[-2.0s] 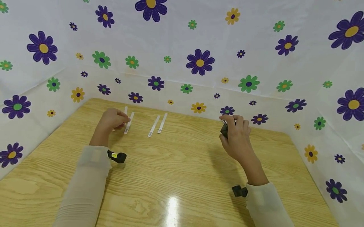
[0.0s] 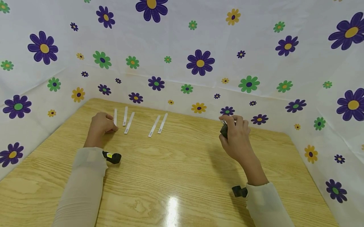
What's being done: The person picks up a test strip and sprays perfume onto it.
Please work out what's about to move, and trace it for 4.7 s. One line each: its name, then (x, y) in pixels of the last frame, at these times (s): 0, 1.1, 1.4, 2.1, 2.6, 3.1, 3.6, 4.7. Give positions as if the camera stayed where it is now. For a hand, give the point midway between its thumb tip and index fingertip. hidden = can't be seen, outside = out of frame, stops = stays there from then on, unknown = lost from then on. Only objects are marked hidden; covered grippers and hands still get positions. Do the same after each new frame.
white paper test strip: (115, 119) (118, 114) (121, 112) (133, 114) (146, 115) (161, 119) (176, 124) (195, 132)
left hand: (119, 124) (120, 117) (122, 114) (135, 112) (148, 115) (160, 120) (172, 126) (189, 136)

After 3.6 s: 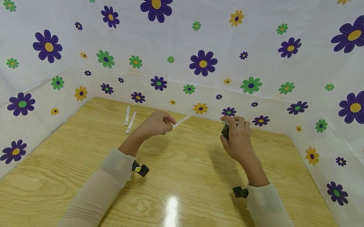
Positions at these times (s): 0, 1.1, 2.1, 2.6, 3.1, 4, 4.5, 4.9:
white paper test strip: (179, 124) (197, 132) (201, 136) (201, 136) (201, 135) (201, 135) (201, 134) (195, 129)
left hand: (174, 126) (191, 136) (196, 139) (196, 139) (195, 139) (195, 138) (195, 138) (190, 132)

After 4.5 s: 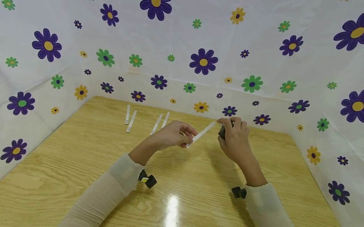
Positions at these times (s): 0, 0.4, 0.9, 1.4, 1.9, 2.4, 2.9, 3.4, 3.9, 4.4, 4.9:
white paper test strip: (201, 134) (195, 128) (177, 118) (157, 116) (156, 117) stops
left hand: (195, 137) (190, 131) (174, 122) (157, 118) (154, 120) (153, 122) (150, 120) (140, 116) (132, 117) stops

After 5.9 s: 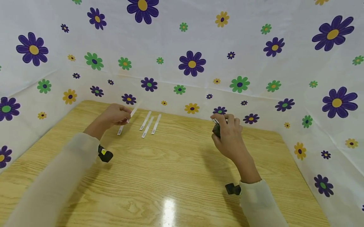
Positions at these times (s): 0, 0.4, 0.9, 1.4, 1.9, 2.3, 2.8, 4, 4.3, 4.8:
white paper test strip: (133, 112) (151, 114) (175, 115) (191, 122) (196, 130) (196, 132) stops
left hand: (134, 115) (151, 117) (171, 121) (186, 128) (193, 134) (192, 136) stops

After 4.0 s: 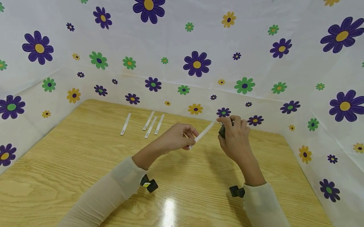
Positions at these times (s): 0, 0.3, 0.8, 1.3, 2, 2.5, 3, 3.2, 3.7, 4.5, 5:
white paper test strip: (201, 135) (202, 135) (202, 134) (198, 133) (182, 131) (169, 126) (165, 126) stops
left hand: (197, 139) (198, 139) (197, 139) (194, 137) (180, 134) (167, 131) (164, 130) (164, 131) (163, 130) (148, 124) (134, 123)

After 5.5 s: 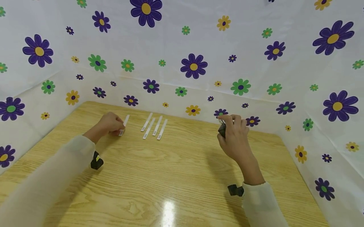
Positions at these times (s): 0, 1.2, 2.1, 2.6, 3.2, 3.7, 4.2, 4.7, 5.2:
white paper test strip: (124, 125) (126, 122) (135, 119) (149, 123) (167, 127) (182, 131) (194, 134) (201, 135) (203, 136)
left hand: (127, 127) (126, 126) (135, 121) (149, 124) (167, 129) (181, 133) (192, 136) (200, 137) (201, 138)

